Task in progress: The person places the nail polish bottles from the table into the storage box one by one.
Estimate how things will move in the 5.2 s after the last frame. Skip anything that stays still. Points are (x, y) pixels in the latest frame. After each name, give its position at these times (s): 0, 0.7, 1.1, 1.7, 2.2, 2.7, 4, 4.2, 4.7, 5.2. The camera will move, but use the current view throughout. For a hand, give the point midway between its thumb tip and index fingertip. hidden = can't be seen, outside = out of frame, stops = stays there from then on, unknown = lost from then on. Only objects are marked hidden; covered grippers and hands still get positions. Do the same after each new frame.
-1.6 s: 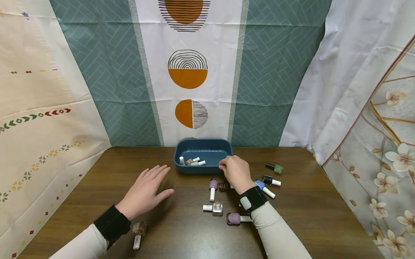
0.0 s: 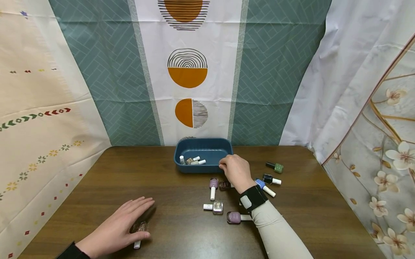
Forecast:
rose-gold glitter nail polish bottle: (139, 232) (140, 230) (139, 232) (140, 229) (142, 228) (146, 223) (170, 185) (174, 176) (185, 165) (191, 157)
left hand: (152, 218) (147, 228) (146, 232) (143, 229) (144, 230) (149, 225) (172, 186) (175, 178) (185, 166) (191, 158)

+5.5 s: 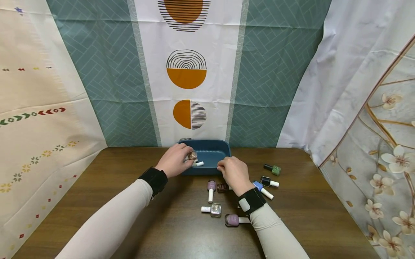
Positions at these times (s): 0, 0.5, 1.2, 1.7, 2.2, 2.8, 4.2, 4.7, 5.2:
rose-gold glitter nail polish bottle: (191, 156) (193, 154) (194, 157) (197, 160) (201, 162) stops
left hand: (191, 158) (192, 156) (190, 160) (191, 159) (191, 156) (190, 159) (188, 169) stops

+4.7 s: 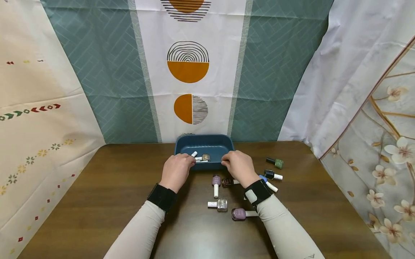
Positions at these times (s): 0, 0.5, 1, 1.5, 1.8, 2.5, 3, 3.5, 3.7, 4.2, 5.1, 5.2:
right hand: (220, 164) (220, 164) (220, 164) (225, 169) (226, 175) (230, 194) (233, 203) (236, 208) (237, 210) (237, 216) stops

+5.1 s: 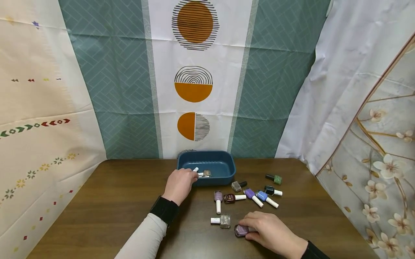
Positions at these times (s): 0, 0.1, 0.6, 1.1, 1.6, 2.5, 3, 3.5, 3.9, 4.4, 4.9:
mauve nail polish bottle with white cap: (244, 230) (244, 230) (244, 216) (239, 191) (233, 180) (223, 168) (220, 167) (217, 169) (217, 171) stops
right hand: (240, 233) (240, 233) (239, 219) (235, 194) (230, 182) (220, 170) (217, 169) (215, 171) (216, 174) stops

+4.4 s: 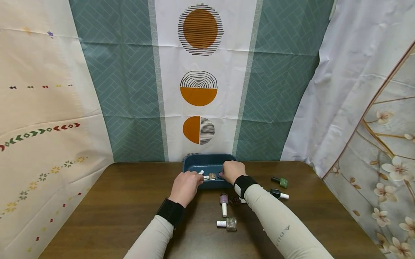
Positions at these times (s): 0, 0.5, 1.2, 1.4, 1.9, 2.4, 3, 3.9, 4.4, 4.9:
right hand: (222, 178) (222, 178) (222, 177) (222, 177) (221, 178) (217, 169) (214, 169) (216, 180) (217, 191) (219, 204)

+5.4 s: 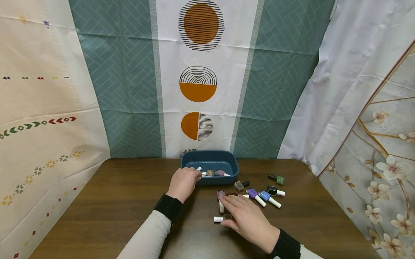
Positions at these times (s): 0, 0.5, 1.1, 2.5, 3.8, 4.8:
silver glitter nail polish bottle: (224, 219) (224, 220) (225, 219) (227, 209) (228, 172) (223, 166)
right hand: (218, 211) (222, 218) (222, 221) (225, 211) (226, 175) (220, 171)

